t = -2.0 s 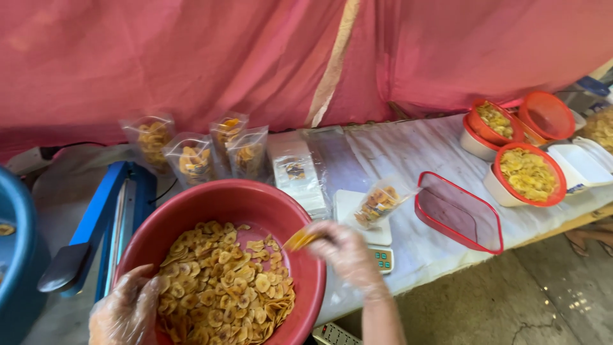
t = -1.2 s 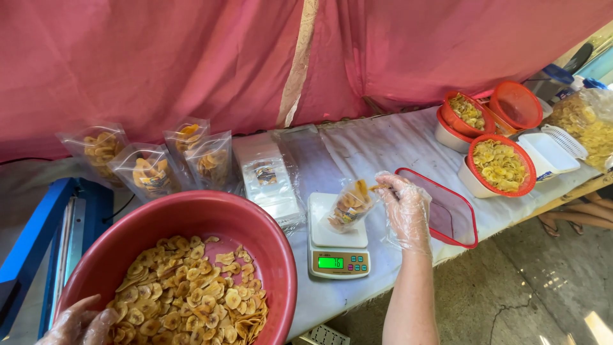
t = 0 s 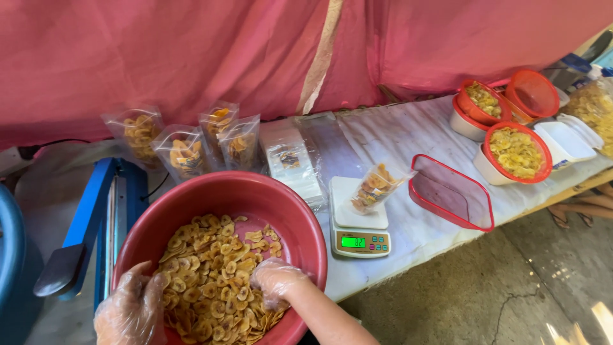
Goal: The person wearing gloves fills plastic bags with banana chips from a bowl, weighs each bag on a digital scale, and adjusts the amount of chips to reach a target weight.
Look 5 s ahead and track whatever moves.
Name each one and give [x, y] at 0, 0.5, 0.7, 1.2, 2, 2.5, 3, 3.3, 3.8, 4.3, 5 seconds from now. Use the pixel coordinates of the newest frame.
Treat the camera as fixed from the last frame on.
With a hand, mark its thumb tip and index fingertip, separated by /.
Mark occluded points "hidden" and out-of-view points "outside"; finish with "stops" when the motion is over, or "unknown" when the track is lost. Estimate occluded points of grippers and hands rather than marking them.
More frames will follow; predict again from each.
small handful of banana chips: hidden [263, 256] [269, 252] [277, 239] [388, 167] hidden hidden hidden hidden hidden hidden
left hand: [161, 280]/[147, 265] [152, 286]/[139, 272] [151, 287]/[139, 272] [156, 284]/[144, 270] [142, 289]/[130, 280] [147, 287]/[134, 272] [161, 278]/[149, 264] [159, 279]/[148, 265] [163, 278]/[152, 264] stops
right hand: [277, 304]/[255, 289] [266, 268]/[260, 250] [269, 255]/[267, 238] [275, 243]/[271, 229] [393, 166]/[396, 155] [403, 175]/[405, 167] [246, 270]/[239, 251] [259, 285]/[253, 270] [254, 297]/[247, 262] [268, 304]/[260, 298] [262, 315]/[253, 305]

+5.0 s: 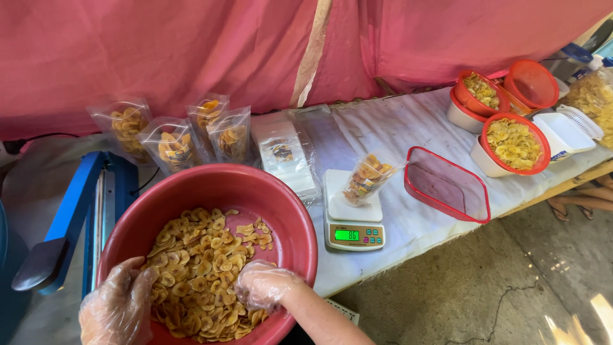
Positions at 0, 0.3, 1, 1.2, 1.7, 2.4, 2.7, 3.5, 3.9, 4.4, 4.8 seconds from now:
banana chip: hidden [242, 263] [394, 151] [395, 154] hidden hidden hidden hidden hidden hidden hidden
banana chip: hidden hidden hidden hidden hidden hidden hidden [279, 225] [394, 158] [407, 159] [398, 162]
left hand: [151, 273]/[138, 261] [148, 274]/[135, 262] [146, 278]/[133, 264] [143, 281]/[131, 266] [145, 282]/[132, 267] [143, 279]/[129, 264] [151, 273]/[139, 260] [151, 276]/[138, 260] [147, 279]/[136, 264] [145, 284]/[133, 267] [142, 284]/[130, 268]
right hand: [252, 309]/[243, 299] [238, 274]/[232, 269] [396, 153]/[395, 142] [392, 157]/[388, 145] [402, 156]/[395, 137] [383, 139]/[378, 130] [236, 278]/[223, 238] [281, 229]/[275, 224] [398, 164]/[399, 155] [403, 163]/[411, 152] [398, 164]/[402, 153]

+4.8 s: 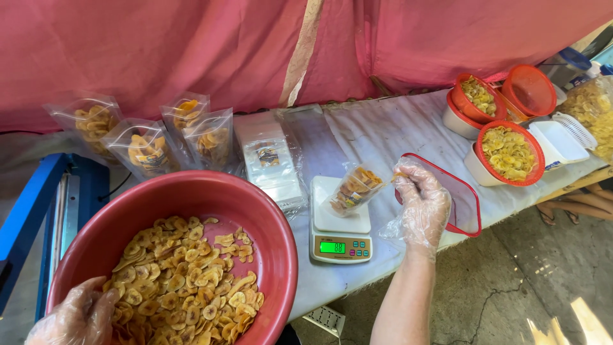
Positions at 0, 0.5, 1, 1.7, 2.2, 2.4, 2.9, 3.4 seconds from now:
left hand: [110, 301]/[97, 282] [108, 302]/[94, 284] [109, 300]/[94, 283] [257, 331]/[259, 312] outside/[252, 326] outside/[195, 335] [176, 328]/[169, 329] [168, 320]/[164, 328]
right hand: [396, 180]/[401, 169] [397, 177]/[403, 164] [399, 176]/[402, 163] [212, 282]/[259, 204] [189, 296]/[199, 231] [213, 322]/[208, 289] [221, 317]/[211, 317] [400, 179]/[408, 168]

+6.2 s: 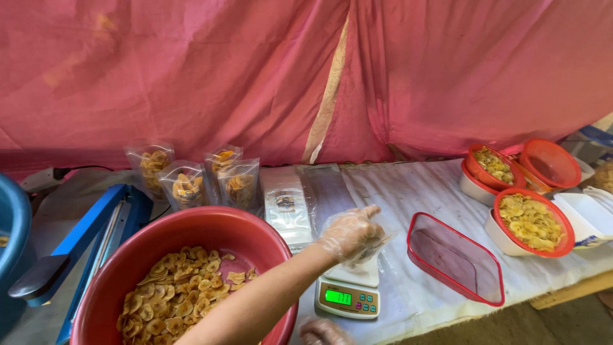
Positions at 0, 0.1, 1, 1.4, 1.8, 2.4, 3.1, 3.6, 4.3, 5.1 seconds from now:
clear pouch of banana chips: [362, 250] [362, 245] [268, 264] [265, 274] [310, 290] [313, 289] [309, 298] [313, 301] [310, 312] [302, 316]
left hand: [376, 242]/[379, 238] [367, 233]/[371, 231] [254, 332]/[243, 248] [245, 329]/[249, 298] outside/[304, 295] [302, 330]/[308, 279] [307, 324]/[312, 271] [316, 335]/[323, 282] [320, 315]/[324, 291] [305, 308]/[304, 295]
right hand: [307, 333]/[309, 328] [343, 315]/[350, 304] unknown

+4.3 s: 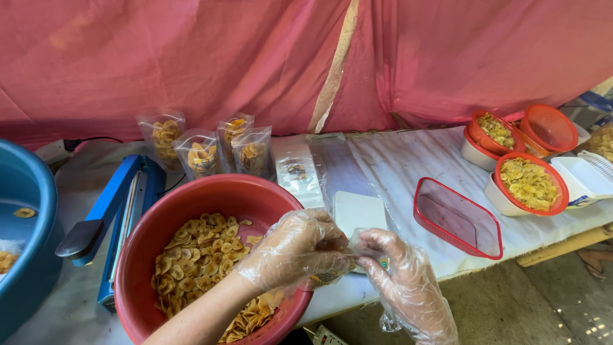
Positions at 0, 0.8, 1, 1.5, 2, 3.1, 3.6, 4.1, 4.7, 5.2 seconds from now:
clear pouch of banana chips: [331, 265] [323, 268] [321, 269] [314, 270] [312, 273] [311, 273] [294, 294] [275, 298] [362, 144] [341, 166]
left hand: [343, 265]/[345, 245] [329, 259]/[326, 249] [319, 253]/[317, 249] [304, 259]/[307, 251] [309, 266]/[309, 253] [288, 269]/[283, 260] [273, 297]/[274, 286] [247, 298]/[244, 285] [235, 183]/[248, 158] [251, 144]/[248, 128]
right hand: [360, 261]/[362, 234] [349, 258]/[351, 248] [341, 256]/[342, 242] [330, 255]/[329, 245] [325, 257]/[323, 246] [349, 262]/[354, 252] [317, 278]/[314, 266] [325, 279]/[331, 273] [394, 150]/[391, 155] [349, 183]/[352, 178]

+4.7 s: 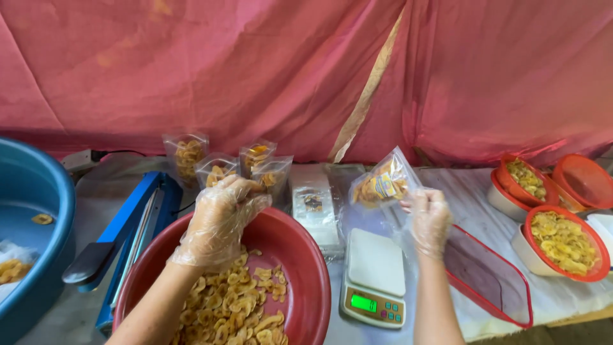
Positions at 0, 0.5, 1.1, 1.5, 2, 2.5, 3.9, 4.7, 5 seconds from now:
clear pouch of banana chips: [385, 183] [358, 197] [352, 198] stops
clear pouch of banana chips: [271, 179] [271, 179] [276, 180] [308, 186] [272, 292] [270, 296] [262, 302] [268, 303] [271, 300]
left hand: [251, 226]/[267, 201] [270, 176]/[267, 159] [265, 171]/[270, 163] [294, 167]/[305, 152] [255, 270]/[265, 246] [272, 284]/[277, 264] [260, 279]/[260, 271] [271, 283]/[273, 278] [271, 279]/[268, 278]
right hand: [419, 192]/[414, 196] [366, 215]/[368, 210] [369, 240]/[372, 229] [372, 232]/[385, 205] [300, 280]/[296, 270] [294, 284]/[292, 260] [281, 284]/[273, 275] [290, 285]/[289, 276] [299, 283]/[297, 276]

